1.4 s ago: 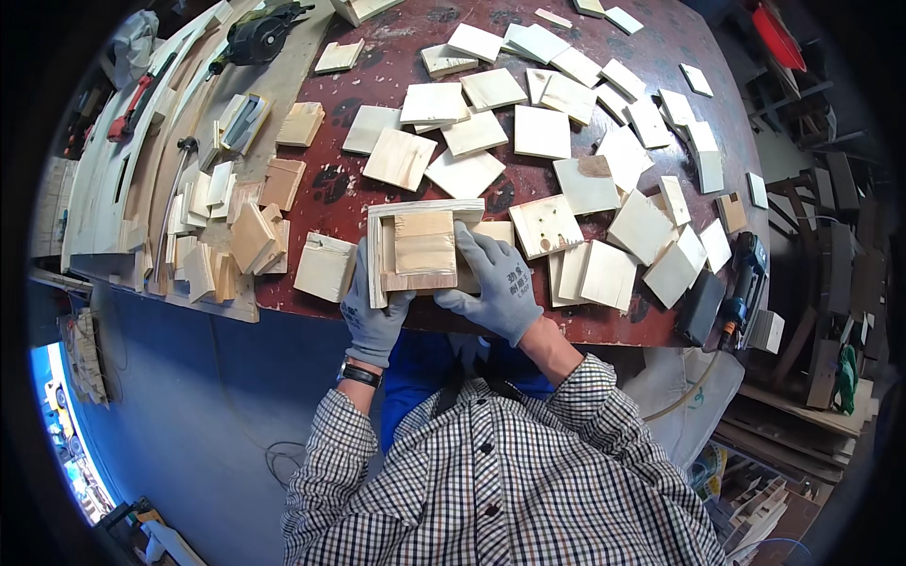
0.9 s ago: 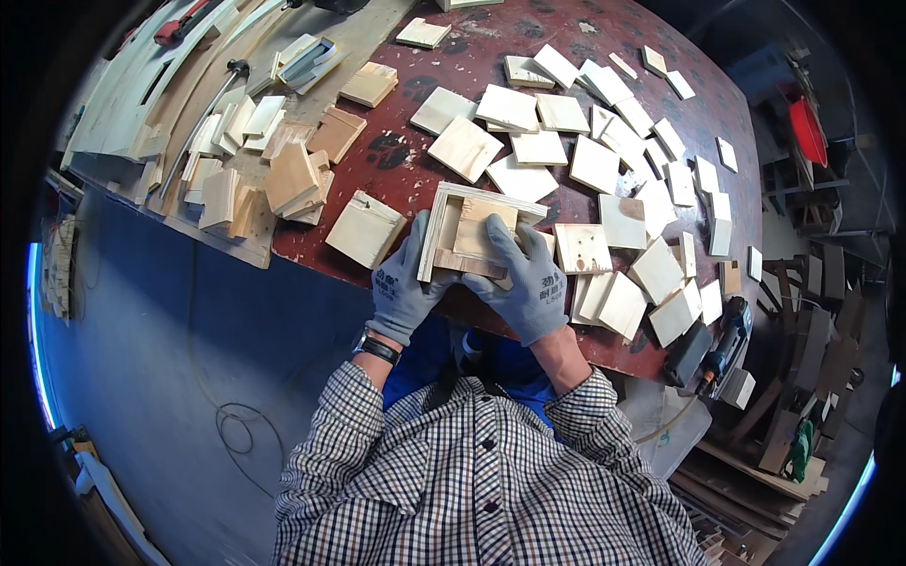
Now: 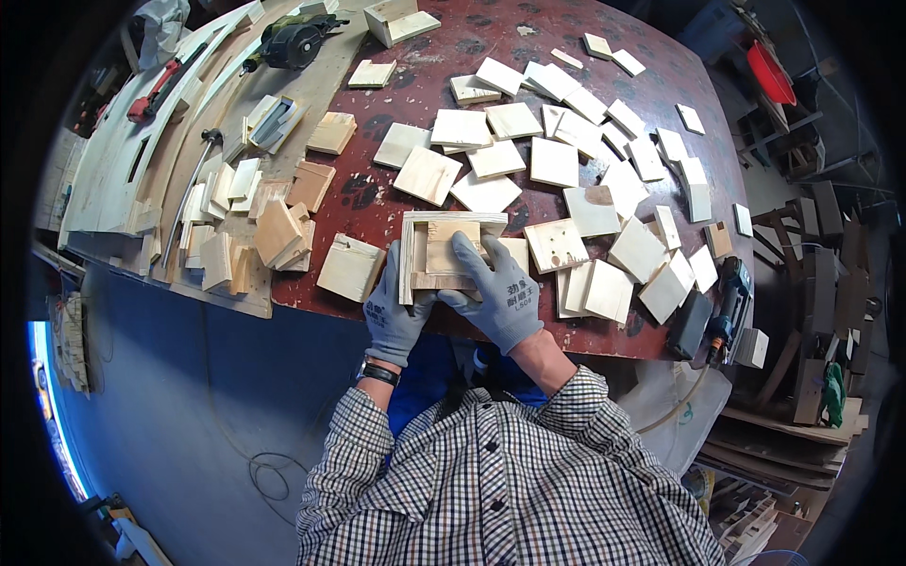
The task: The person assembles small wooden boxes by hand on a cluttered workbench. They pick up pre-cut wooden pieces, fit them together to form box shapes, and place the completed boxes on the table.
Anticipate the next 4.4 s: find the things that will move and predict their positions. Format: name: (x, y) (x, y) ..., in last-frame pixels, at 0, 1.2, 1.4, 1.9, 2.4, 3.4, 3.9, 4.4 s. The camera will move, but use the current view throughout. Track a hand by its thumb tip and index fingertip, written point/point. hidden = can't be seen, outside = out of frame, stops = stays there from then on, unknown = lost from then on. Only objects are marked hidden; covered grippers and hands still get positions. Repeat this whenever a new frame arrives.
notched tan wooden block: (450, 252) (447, 244) (447, 243) (445, 244) hidden hidden (438, 242) (479, 265)
left hand: (440, 290)/(394, 246) (437, 282)/(392, 240) (438, 283)/(392, 239) (436, 283)/(394, 240) (440, 283)/(392, 240) (461, 294)/(418, 251) (453, 308)/(438, 266) (457, 298)/(426, 251)
right hand: (442, 296)/(459, 238) (442, 286)/(458, 229) (442, 286)/(459, 229) (441, 288)/(459, 230) (428, 249)/(447, 196) (398, 235)/(408, 197) (418, 257)/(431, 183) (491, 298)/(460, 227)

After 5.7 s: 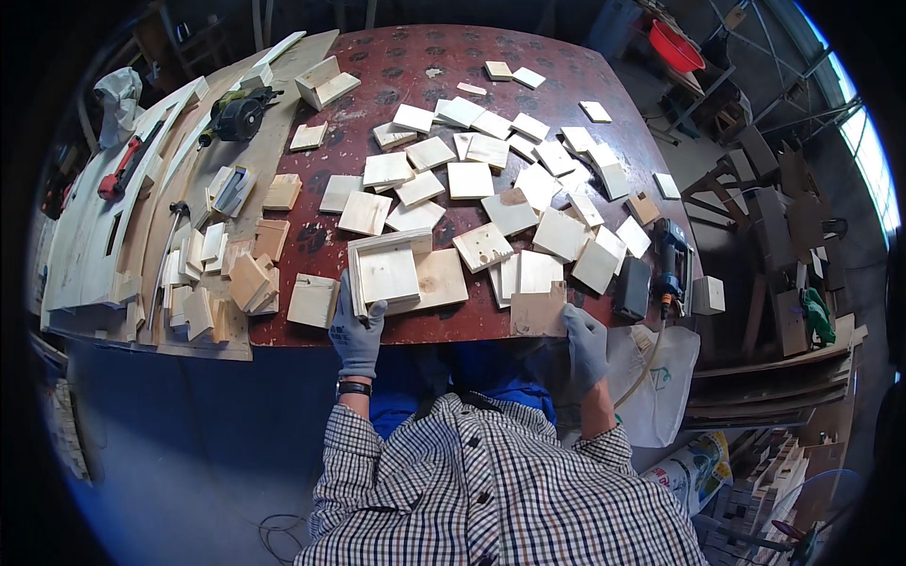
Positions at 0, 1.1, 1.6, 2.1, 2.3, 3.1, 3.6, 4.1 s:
notched tan wooden block: (538, 311) (504, 214) (468, 220) stops
reddish streaked wooden block: (235, 255) (235, 255) (235, 255) (244, 249) (247, 247) stops
left hand: (387, 299)/(346, 273) (389, 301)/(347, 275) (404, 335)/(335, 294) (242, 259)/(231, 245) (255, 257)/(236, 239) (260, 265)/(243, 250) (259, 269)/(238, 246) (254, 257)/(244, 240)
right hand: (569, 307)/(556, 308) (521, 220)/(524, 216) (490, 239)/(483, 222) (485, 314)/(476, 294) (483, 317)/(475, 295) (475, 319)/(469, 297) stops

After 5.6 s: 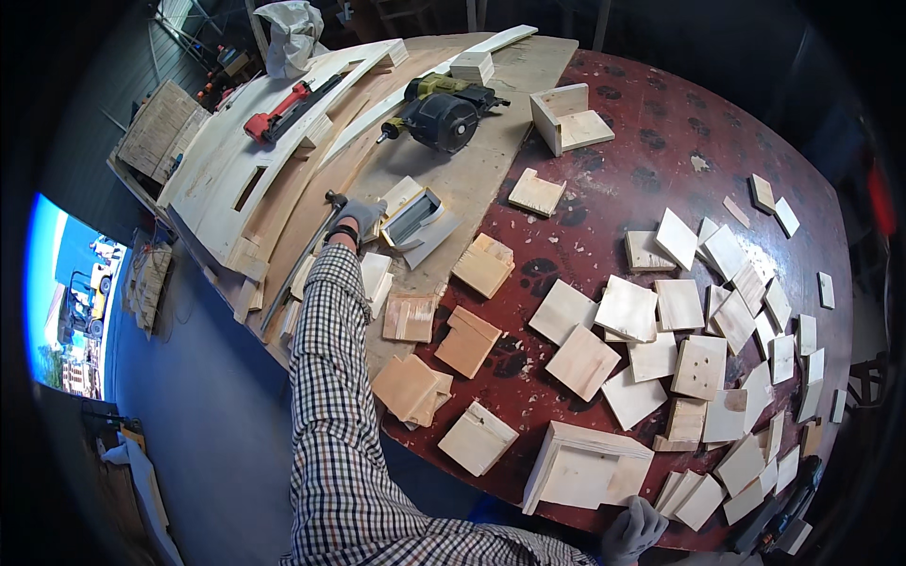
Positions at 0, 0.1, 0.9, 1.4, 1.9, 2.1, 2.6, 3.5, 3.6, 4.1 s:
brown-faced square wooden block: (371, 224) (356, 226) (348, 394) (574, 557) (622, 501) (593, 468) (570, 446) stops
left hand: (381, 203)/(366, 207) (375, 212)/(356, 215) (265, 396)/(274, 305) (523, 551)/(537, 524) (527, 505)/(483, 481) (545, 478)/(499, 437) (557, 465)/(536, 431) stops
right hand: (630, 509)/(637, 498) (629, 506)/(636, 496) (630, 499)/(643, 486) (593, 561)/(610, 511) (647, 500)/(651, 468) (619, 466)/(622, 436) (589, 444)/(615, 409) (568, 482)/(619, 433) (569, 489)/(631, 440) (583, 475)/(604, 478)

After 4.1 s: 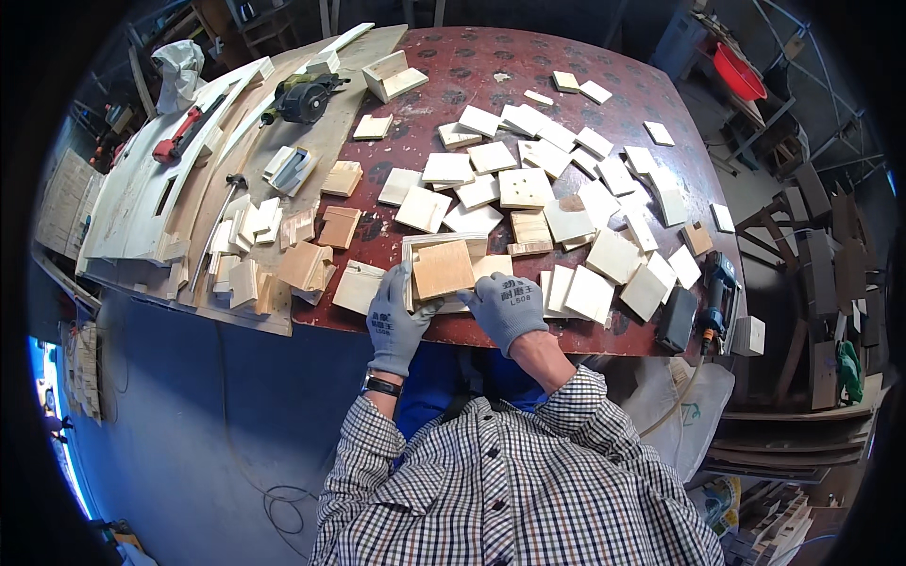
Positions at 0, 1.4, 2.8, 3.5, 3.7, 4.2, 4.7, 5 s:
brown-faced square wooden block: (442, 269) (407, 122) stops
pale wooden square with holes: (522, 188) (522, 188) (519, 186) (518, 201) (510, 230) (475, 266) (439, 270) (439, 271)
right hand: (461, 294)/(487, 300) (513, 221)/(514, 212) (497, 207)/(533, 192) (517, 239)/(542, 175) (516, 268)/(537, 194) (468, 302)/(503, 238) (442, 291)/(467, 251) (467, 293)/(476, 243)

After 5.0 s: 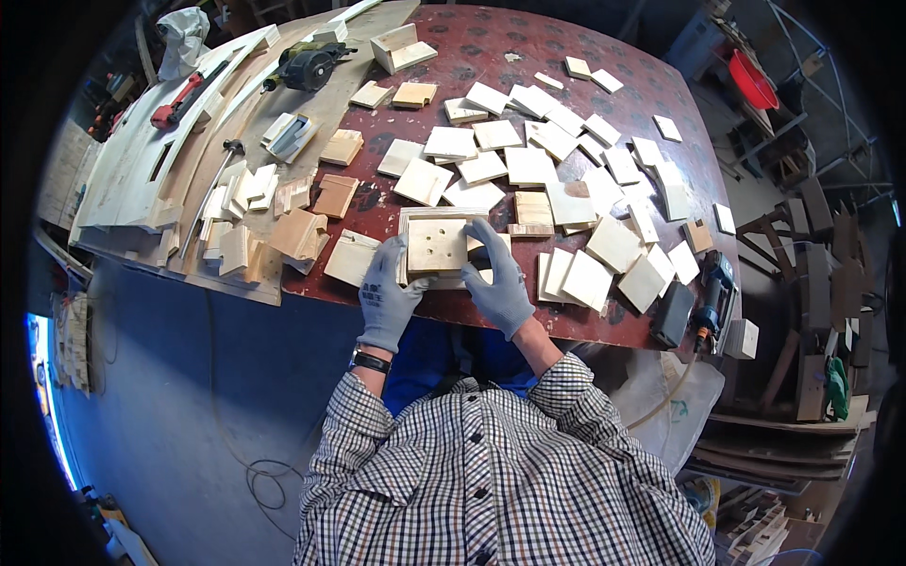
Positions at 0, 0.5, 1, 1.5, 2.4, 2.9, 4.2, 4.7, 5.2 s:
pale wooden square with holes: (436, 245) (436, 242) (436, 244) (434, 238) (435, 242) (438, 237) (524, 247) (514, 265) (501, 270)
left hand: (437, 276)/(401, 236) (435, 279)/(410, 235) (428, 280)/(412, 234) (421, 278)/(412, 235) (416, 227)/(400, 210) (425, 250)/(406, 216) (431, 276)/(416, 235) (430, 276)/(410, 230) (431, 270)/(409, 239)
right hand: (464, 270)/(476, 219) (462, 268)/(480, 218) (451, 277)/(480, 226) (437, 278)/(435, 243) (444, 278)/(436, 245) (457, 269)/(449, 235) (554, 248)/(545, 247) (537, 270)/(530, 260) (518, 274)/(511, 263)

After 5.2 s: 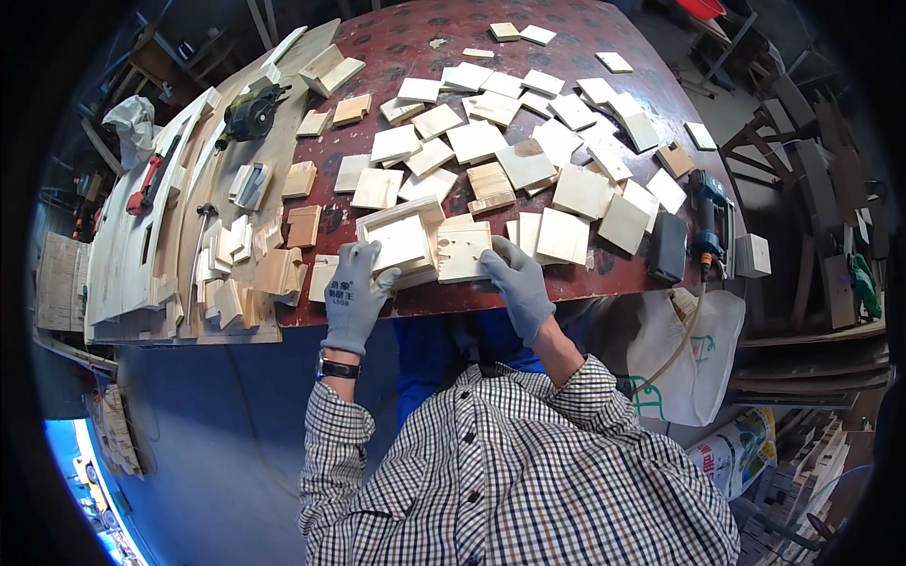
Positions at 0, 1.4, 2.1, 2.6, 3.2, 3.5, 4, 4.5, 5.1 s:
pale wooden square with holes: (464, 250) (473, 246) (455, 254) (444, 255) (444, 255) (444, 254) (443, 254) (443, 254) (474, 247)
right hand: (486, 250)/(480, 240) (494, 247)/(493, 234) (476, 251)/(474, 236) (463, 252)/(465, 238) (463, 252)/(462, 238) (464, 250)/(463, 236) (463, 249)/(463, 235) (463, 248)/(461, 235) (498, 248)/(491, 236)

